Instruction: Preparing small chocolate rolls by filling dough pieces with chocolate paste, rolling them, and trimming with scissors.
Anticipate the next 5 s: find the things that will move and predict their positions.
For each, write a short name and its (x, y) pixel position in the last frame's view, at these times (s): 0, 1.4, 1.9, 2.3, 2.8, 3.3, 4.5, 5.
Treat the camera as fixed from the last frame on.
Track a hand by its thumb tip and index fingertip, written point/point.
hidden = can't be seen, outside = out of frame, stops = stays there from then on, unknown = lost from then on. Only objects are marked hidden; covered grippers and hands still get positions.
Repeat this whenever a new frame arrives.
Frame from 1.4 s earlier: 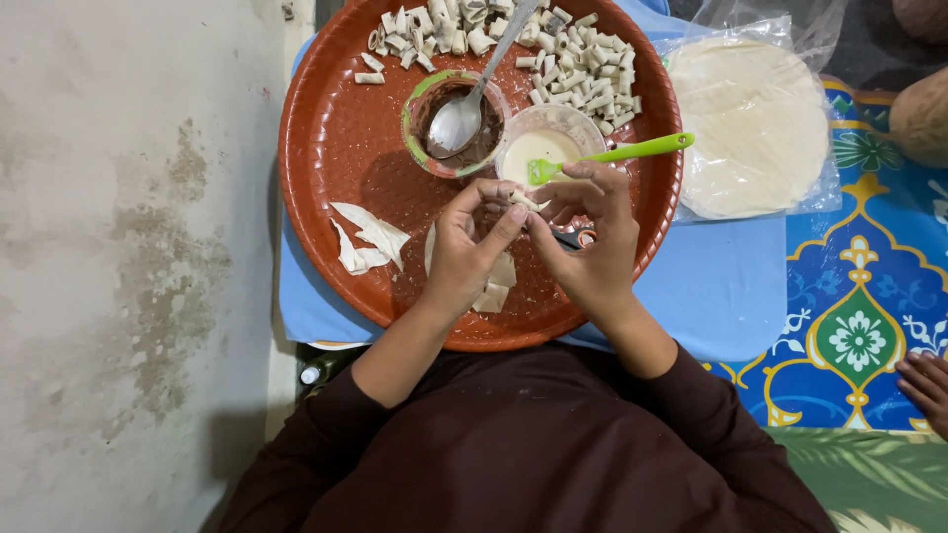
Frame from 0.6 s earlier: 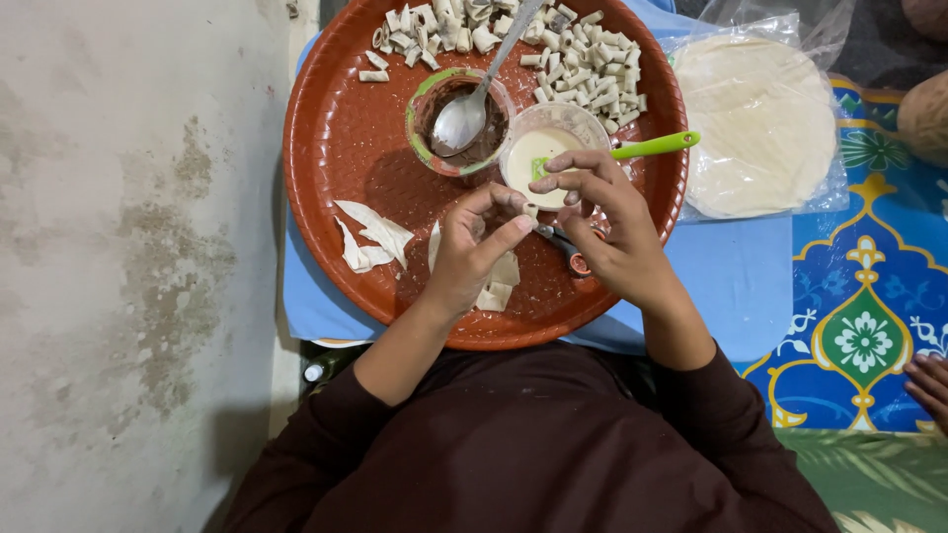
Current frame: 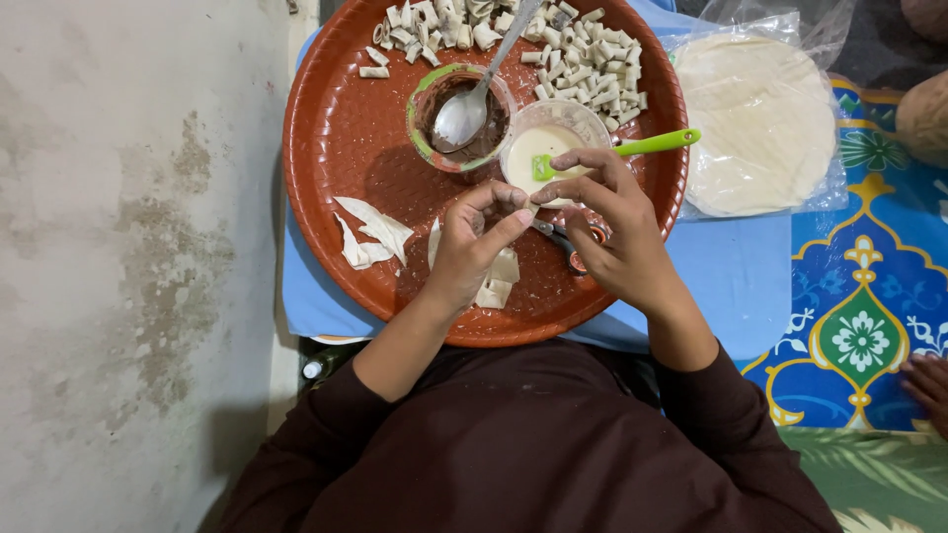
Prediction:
small filled dough roll: (529, 206) (516, 192) (526, 200) (620, 105) (629, 50) hidden hidden hidden
left hand: (527, 212)/(526, 209) (515, 202)/(516, 193) (530, 207)/(505, 190) (520, 205)/(509, 181) (515, 198)/(515, 195) (515, 207)/(515, 200) (428, 180)/(440, 198) (414, 194)/(438, 179)
right hand: (571, 202)/(537, 193) (598, 152)/(555, 130) (535, 206)/(545, 135) (621, 104)/(668, 26) (633, 50)/(642, 51) (637, 141)/(642, 131) (472, 259)/(478, 235) (478, 242)/(477, 210)

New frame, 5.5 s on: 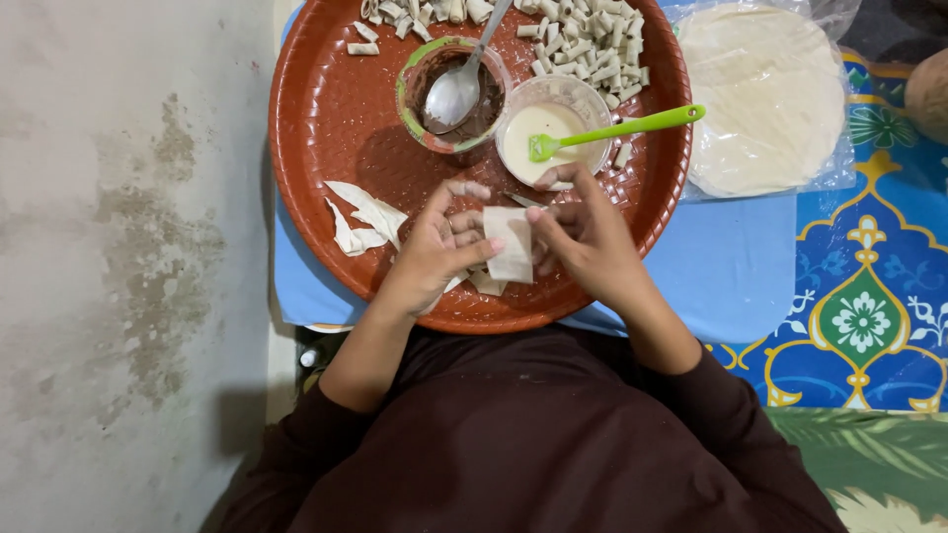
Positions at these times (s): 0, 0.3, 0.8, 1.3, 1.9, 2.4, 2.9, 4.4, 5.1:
thin rectangular dough piece: (508, 243) (493, 224) (484, 205) (488, 194) (506, 180) (521, 199) (532, 191) (562, 184) (546, 178)
black-handled scissors: (533, 206) (557, 216) (567, 219) (583, 217) (594, 181) (612, 157) (606, 120) (636, 97) (617, 102)
left hand: (505, 246)/(490, 194) (493, 226)/(489, 195) (495, 223)/(485, 194) (485, 222)/(489, 184) (506, 241)/(501, 155) (504, 218)/(498, 182) (521, 217)/(519, 191) (528, 234)/(542, 207) (549, 197)/(559, 179)
right hand: (531, 216)/(541, 187) (580, 235)/(574, 213) (597, 245)/(598, 219) (606, 236)/(597, 205) (548, 216)/(569, 175) (551, 204)/(584, 158) (555, 187)/(574, 133) (591, 177)/(617, 93) (574, 173)/(585, 113)

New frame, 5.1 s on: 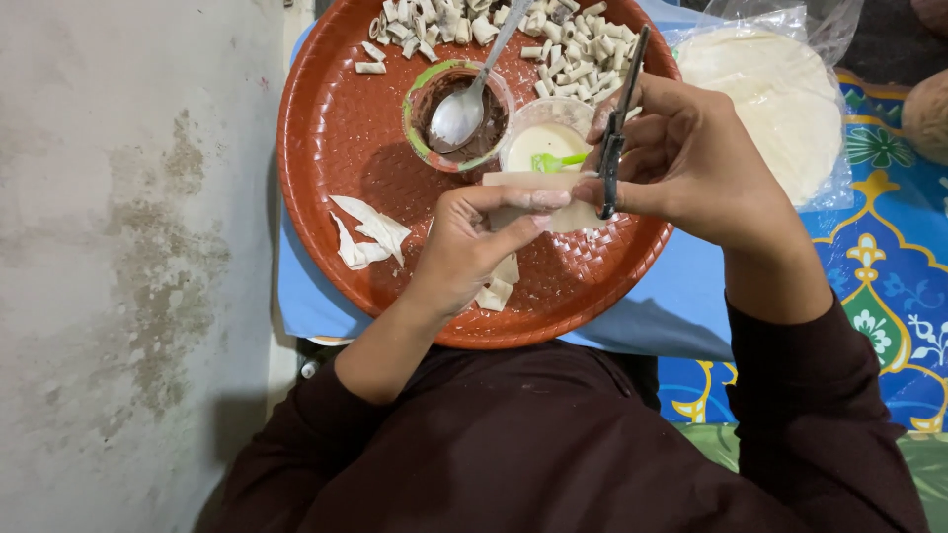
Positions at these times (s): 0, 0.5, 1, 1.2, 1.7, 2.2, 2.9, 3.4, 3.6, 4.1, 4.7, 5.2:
thin rectangular dough piece: (548, 200) (555, 195) (574, 219) (570, 205) (558, 198) (528, 187) (537, 192) (534, 191) (535, 193) (534, 192) (539, 193) (542, 196)
black-handled scissors: (618, 129) (640, 140) (660, 128) (651, 113) (645, 117) (694, 208) (655, 219) (659, 213) (660, 212) (649, 213) (638, 211) (628, 212)
left hand: (551, 218)/(561, 201) (557, 219)/(558, 190) (551, 257)/(568, 227) (539, 240)/(548, 211) (563, 229)/(571, 205) (544, 212)/(546, 182) (551, 217)/(554, 186) (552, 216)/(558, 185) (554, 211)/(557, 183) (555, 211)/(562, 184) (558, 214)/(564, 184) (565, 219)/(571, 190)
right hand: (576, 195)/(587, 138) (609, 216)/(611, 161) (617, 209)/(627, 143) (604, 188)/(621, 126) (601, 187)/(617, 131) (686, 256)/(644, 194) (677, 277)/(625, 233) (683, 265)/(620, 217) (689, 267)/(635, 224) (675, 268)/(627, 228) (680, 237)/(642, 237) (651, 259)/(643, 226)

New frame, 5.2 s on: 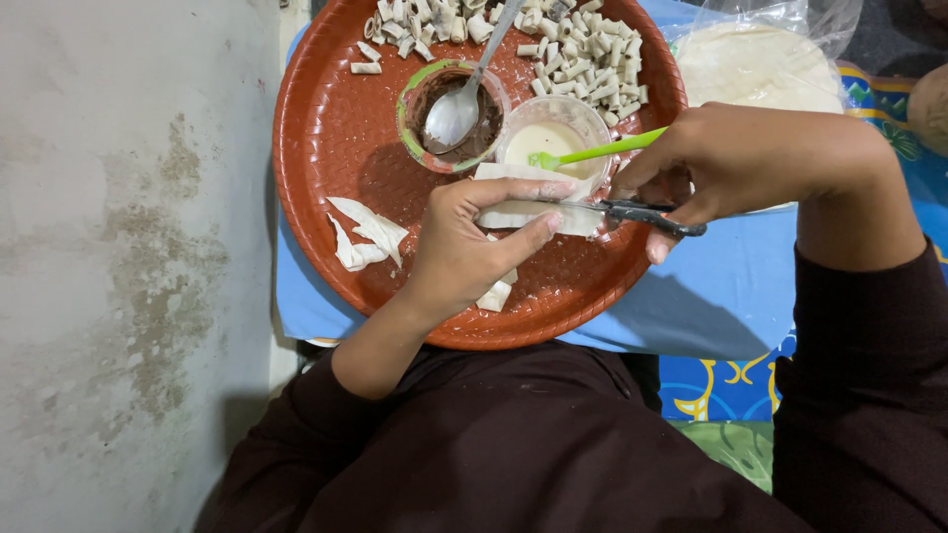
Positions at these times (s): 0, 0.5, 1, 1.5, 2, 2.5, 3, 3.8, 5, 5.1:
thin rectangular dough piece: (536, 197) (537, 200) (528, 193) (525, 190) (537, 202) (542, 213) (467, 263) (501, 237) stops
black-handled scissors: (625, 212) (613, 212) (622, 210) (621, 213) (612, 215) (604, 219) (559, 242) (538, 262) stops
left hand: (560, 220)/(566, 191) (567, 225)/(575, 192) (543, 210)/(560, 180) (540, 215)/(547, 177) (552, 224)/(560, 186) (553, 235)/(564, 195) (461, 274)/(476, 241) (503, 249)/(504, 215) (497, 234)/(475, 179) (500, 236)/(479, 173)
right hand: (649, 258)/(641, 225) (661, 228)/(600, 223) (675, 220)/(617, 225) (662, 230)/(603, 220) (664, 224)/(594, 224) (660, 222)/(614, 230) (587, 273)/(570, 217) (518, 255)/(525, 203) outside/(476, 10) outside/(472, 34)

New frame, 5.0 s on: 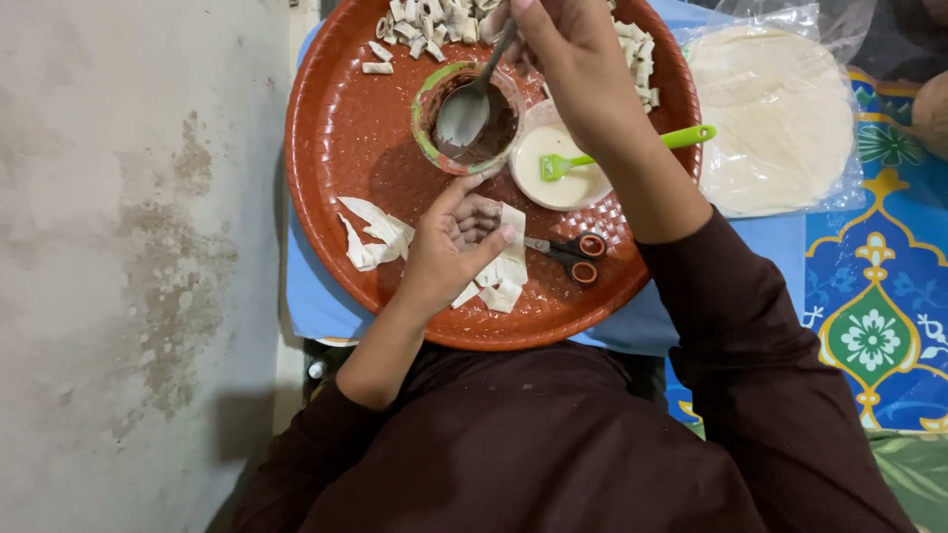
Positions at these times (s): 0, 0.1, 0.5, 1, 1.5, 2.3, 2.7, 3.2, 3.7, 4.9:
thin rectangular dough piece: (511, 237) (511, 239) (510, 242) (510, 241) (509, 238) (509, 226) (515, 215) (546, 233) (555, 212) (535, 212)
metal spoon: (477, 89) (475, 89) (505, 105) (503, 95) (493, 94) (502, 87) (556, 103) (618, 227) (619, 226) (508, 95)
left hand: (509, 234)/(488, 180) (512, 236)/(492, 174) (514, 235)/(493, 171) (510, 236)/(486, 176) (509, 235)/(487, 170) (508, 232)/(485, 183) (503, 227)/(508, 191) (527, 235)/(541, 196) (525, 237)/(540, 195) (514, 232)/(527, 183)
right hand: (517, 1)/(497, 12) (517, 2)/(495, 35) (575, 25)/(569, 30) (563, 20)/(554, 40) (521, 4)/(509, 45) outside/(513, 26) (656, 32)/(639, 46) (699, 204)/(685, 195) (697, 210)/(690, 199) (556, 92)/(575, 68)

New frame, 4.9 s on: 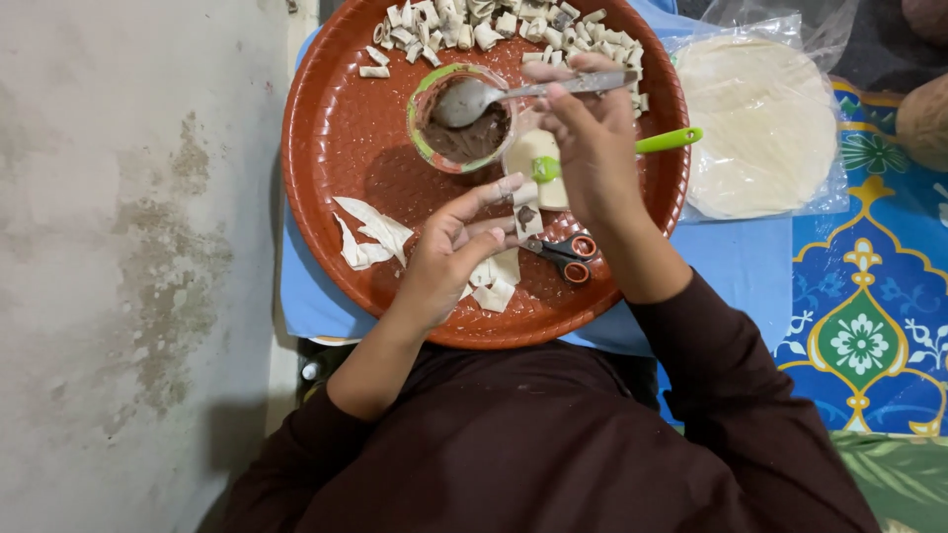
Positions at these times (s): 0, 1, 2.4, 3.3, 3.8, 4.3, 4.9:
thin rectangular dough piece: (527, 210) (543, 205) (548, 207) (551, 219) (549, 216) (553, 220) (551, 211)
left hand: (506, 230)/(520, 181) (517, 230)/(532, 179) (526, 232)/(539, 186) (530, 239)/(544, 201) (530, 235)/(544, 198) (531, 240)/(548, 201) (529, 243)/(544, 192)
right hand: (548, 93)/(566, 70) (557, 231)/(561, 227) (565, 221)/(558, 229) (557, 228)/(563, 224) (558, 226)/(558, 226) stops

